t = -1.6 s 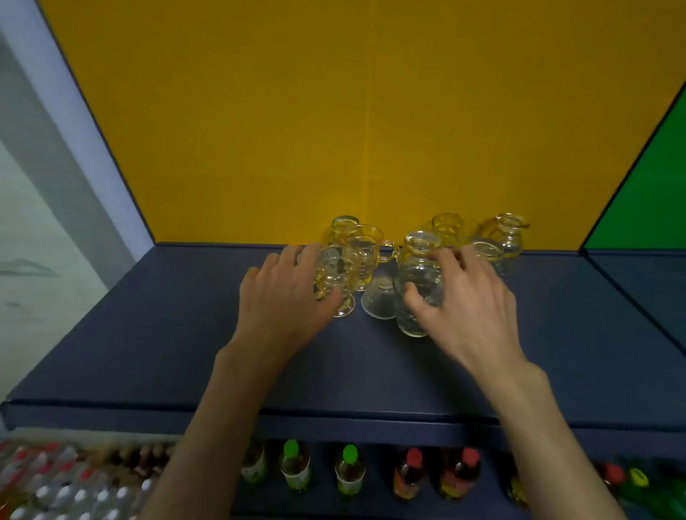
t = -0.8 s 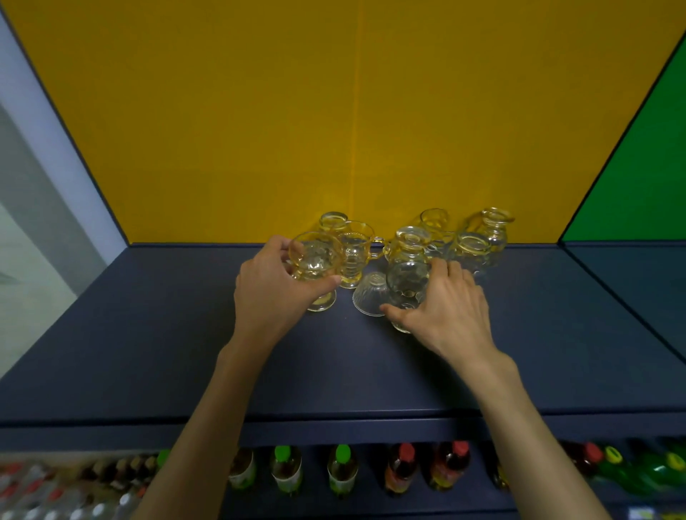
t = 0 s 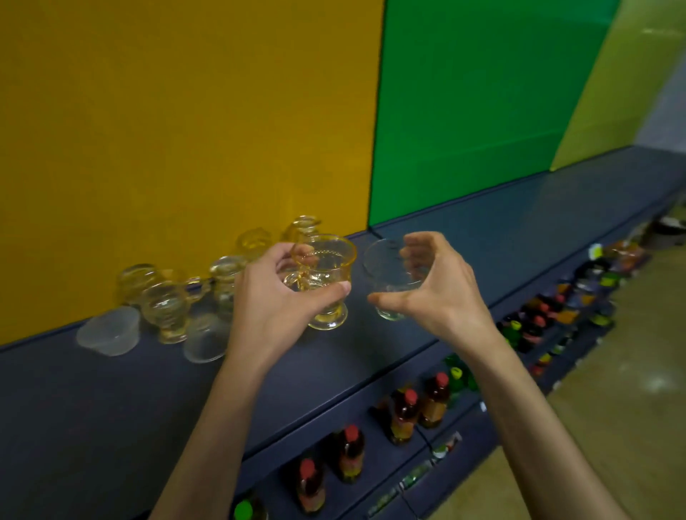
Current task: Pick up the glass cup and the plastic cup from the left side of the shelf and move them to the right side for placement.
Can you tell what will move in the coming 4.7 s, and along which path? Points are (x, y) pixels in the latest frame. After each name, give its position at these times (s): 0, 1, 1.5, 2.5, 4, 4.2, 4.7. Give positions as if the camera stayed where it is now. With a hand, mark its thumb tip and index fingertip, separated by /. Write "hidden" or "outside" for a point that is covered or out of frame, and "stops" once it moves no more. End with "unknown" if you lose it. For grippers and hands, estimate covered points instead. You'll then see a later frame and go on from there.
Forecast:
amber footed glass mug: (326, 279) outside (625, 198) (544, 179) stops
clear glass cup: (392, 279) outside (682, 204) (598, 168) (617, 153) (617, 153) hidden
left hand: (349, 287)/(315, 256) outside (648, 194)/(612, 189) (552, 179)/(534, 174) (581, 166)/(557, 162) (597, 168)/(573, 165) (638, 211)/(612, 209)
right hand: (368, 298)/(404, 238) outside (662, 209)/(670, 185) (579, 177)/(571, 159) (582, 166)/(571, 163) (587, 172)/(575, 170) (619, 215)/(603, 215)

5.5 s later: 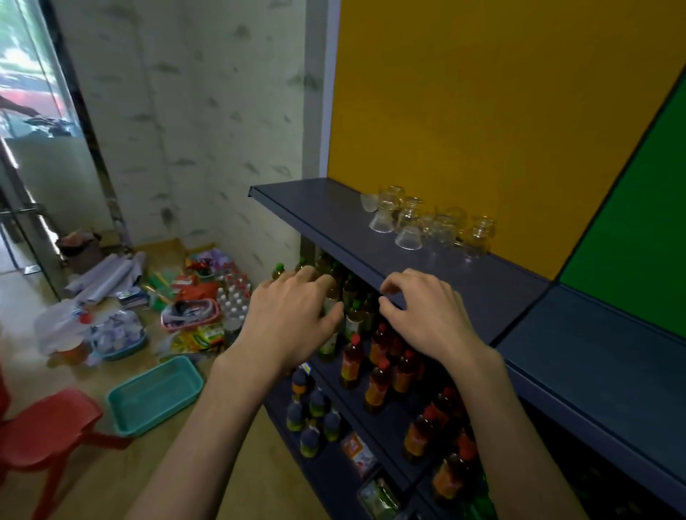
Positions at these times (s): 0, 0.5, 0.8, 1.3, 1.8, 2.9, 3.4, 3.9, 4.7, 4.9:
small ribbed plastic cup: (370, 202) (370, 202) (370, 202) (370, 202) (370, 202) (362, 174) (367, 181) (384, 192) (505, 296) (576, 340)
clear glass cup with yellow ornament: (442, 232) (442, 232) (442, 232) (442, 232) hidden (442, 231) (435, 214) (410, 198) (558, 357) (650, 433)
left hand: (346, 297)/(334, 285) (303, 194)/(301, 183) (328, 179)/(330, 170) (347, 176)/(354, 168) (365, 199)/(368, 187) (359, 179)/(366, 165) (357, 185)/(369, 169) (370, 194)/(384, 180) (490, 307)/(513, 269) (568, 356)/(586, 308)
right hand: (378, 293)/(379, 287) (332, 200)/(334, 200) (351, 190)/(354, 190) (364, 183)/(371, 184) (381, 192)/(393, 190) (415, 221)/(449, 232) (413, 204)/(438, 207) (388, 191)/(407, 196) (506, 326)/(572, 361) (586, 392)/(679, 442)

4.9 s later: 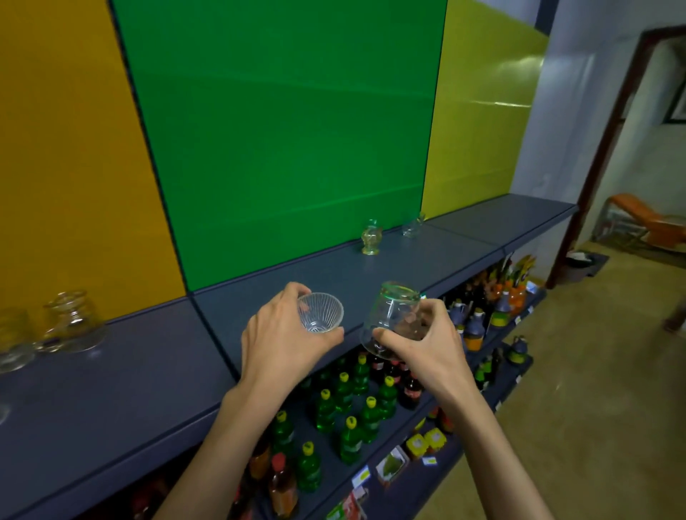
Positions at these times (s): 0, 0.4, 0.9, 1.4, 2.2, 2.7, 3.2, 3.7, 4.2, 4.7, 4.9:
small ribbed plastic cup: (319, 313) (370, 272) (351, 249) (302, 261) (292, 265) stops
clear glass cup with yellow ornament: (392, 318) (422, 273) (412, 227) (390, 220) (394, 212) (436, 205) (442, 214) (433, 213) stops
left hand: (347, 326)/(312, 291) (390, 279)/(363, 258) (368, 254)/(345, 240) (322, 262)/(298, 256) (353, 231)/(331, 222) (407, 211)/(394, 206) (426, 216)/(413, 211) (420, 219)/(406, 214) (417, 219)/(405, 214) (389, 229)/(371, 223) (365, 245)/(341, 238)
right hand: (374, 332)/(408, 310) (408, 285)/(429, 270) (402, 238)/(413, 224) (380, 233)/(384, 217) (389, 226)/(385, 211) (428, 213)/(427, 195) (434, 219)/(439, 203) (425, 218)/(432, 204) (423, 213)/(427, 198) (389, 219)/(376, 206) (363, 236)/(348, 222)

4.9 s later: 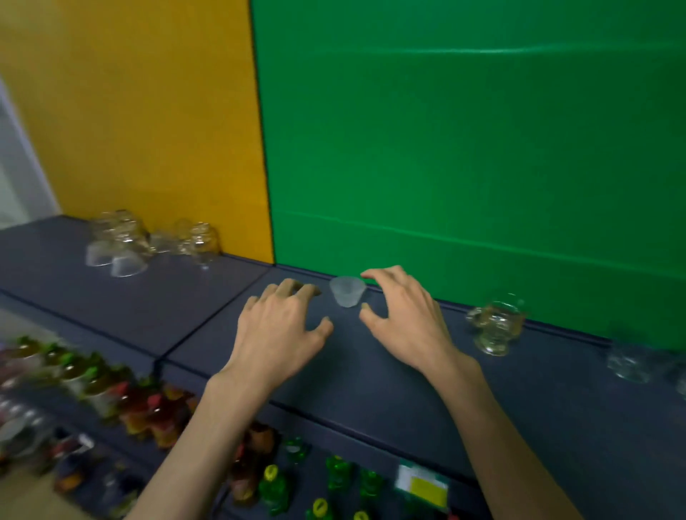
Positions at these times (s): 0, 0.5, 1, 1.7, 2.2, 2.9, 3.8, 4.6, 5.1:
amber footed glass mug: hidden (103, 232) (103, 232) (103, 232) (101, 230) (74, 209) (51, 208) (44, 210) (54, 240)
small ribbed plastic cup: (128, 264) (128, 264) (128, 264) (128, 264) (128, 264) (124, 269) (101, 239) (95, 234) (110, 281)
left hand: (332, 315)/(320, 286) (37, 333)/(45, 305) outside (45, 232)/(49, 222) (84, 231)/(88, 225) (67, 209)/(70, 206) (49, 210)/(49, 205) (29, 213)/(53, 205) (27, 247)/(68, 233)
right hand: (361, 302)/(362, 270) (76, 313)/(87, 290) (25, 283)/(35, 268) (89, 238)/(96, 230) (100, 241)/(110, 235) (86, 265)/(129, 254) (65, 230)/(97, 229) (56, 230)/(92, 211) (57, 269)/(112, 262)

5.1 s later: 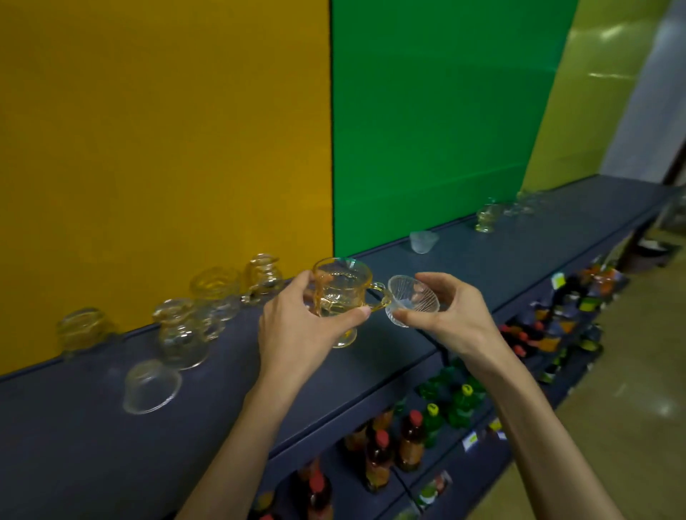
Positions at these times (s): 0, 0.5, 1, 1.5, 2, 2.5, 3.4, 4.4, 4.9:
amber footed glass mug: (343, 297) (559, 267) (575, 236) (509, 213) (493, 209) (492, 211) (494, 212) (494, 212) hidden
small ribbed plastic cup: (411, 299) (599, 295) (627, 264) (566, 218) (540, 205) (534, 203) (442, 245) (433, 257) (433, 257)
left hand: (371, 306)/(336, 285) (587, 278)/(541, 259) (593, 241)/(556, 232) (517, 216)/(492, 212) (495, 211)/(472, 210) (491, 214)/(469, 215) (441, 251)/(422, 247) (449, 249)/(428, 245) (478, 271)/(448, 269)
right hand: (390, 315)/(411, 278) (593, 307)/(596, 281) (625, 268)/(625, 252) (563, 224)/(566, 209) (541, 210)/(540, 196) (541, 208)/(531, 194) (453, 250)/(441, 232) (452, 244)/(436, 232) (468, 272)/(446, 265)

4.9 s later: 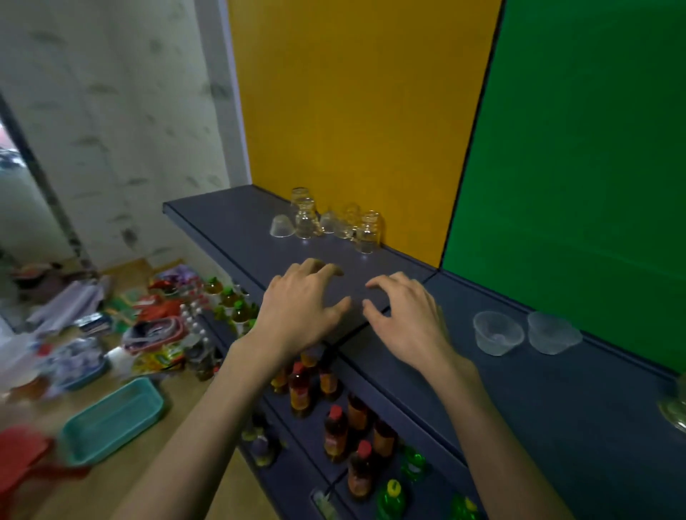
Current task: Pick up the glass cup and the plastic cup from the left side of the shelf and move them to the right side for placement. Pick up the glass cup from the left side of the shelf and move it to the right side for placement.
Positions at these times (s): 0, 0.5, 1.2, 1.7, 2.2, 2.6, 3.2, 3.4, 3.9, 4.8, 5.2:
clear glass cup: (300, 199) (300, 199) (300, 199) (300, 199) (300, 199) (299, 202) (286, 177) (289, 175) (280, 180) (276, 181) (271, 181)
amber footed glass mug: (307, 219) (307, 219) (307, 219) (307, 219) (307, 219) (307, 219) (307, 219) (305, 222) (301, 223) (294, 195) (287, 195)
left hand: (354, 294)/(342, 268) (215, 271)/(217, 248) (211, 224)/(218, 208) (254, 200)/(261, 190) (276, 196)/(280, 184) (293, 205)/(295, 196) (280, 172)/(286, 175) (278, 169)/(285, 172) (269, 174)/(285, 176) (265, 173)/(281, 178) (260, 175)/(275, 178)
right hand: (364, 296)/(368, 278) (233, 271)/(243, 256) (229, 227)/(237, 221) (271, 201)/(278, 198) (287, 202)/(296, 198) (289, 212)/(305, 202) (287, 221)/(310, 212) (286, 227)/(315, 216) (282, 226)/(309, 216) (274, 202)/(303, 196) (274, 199)/(292, 190)

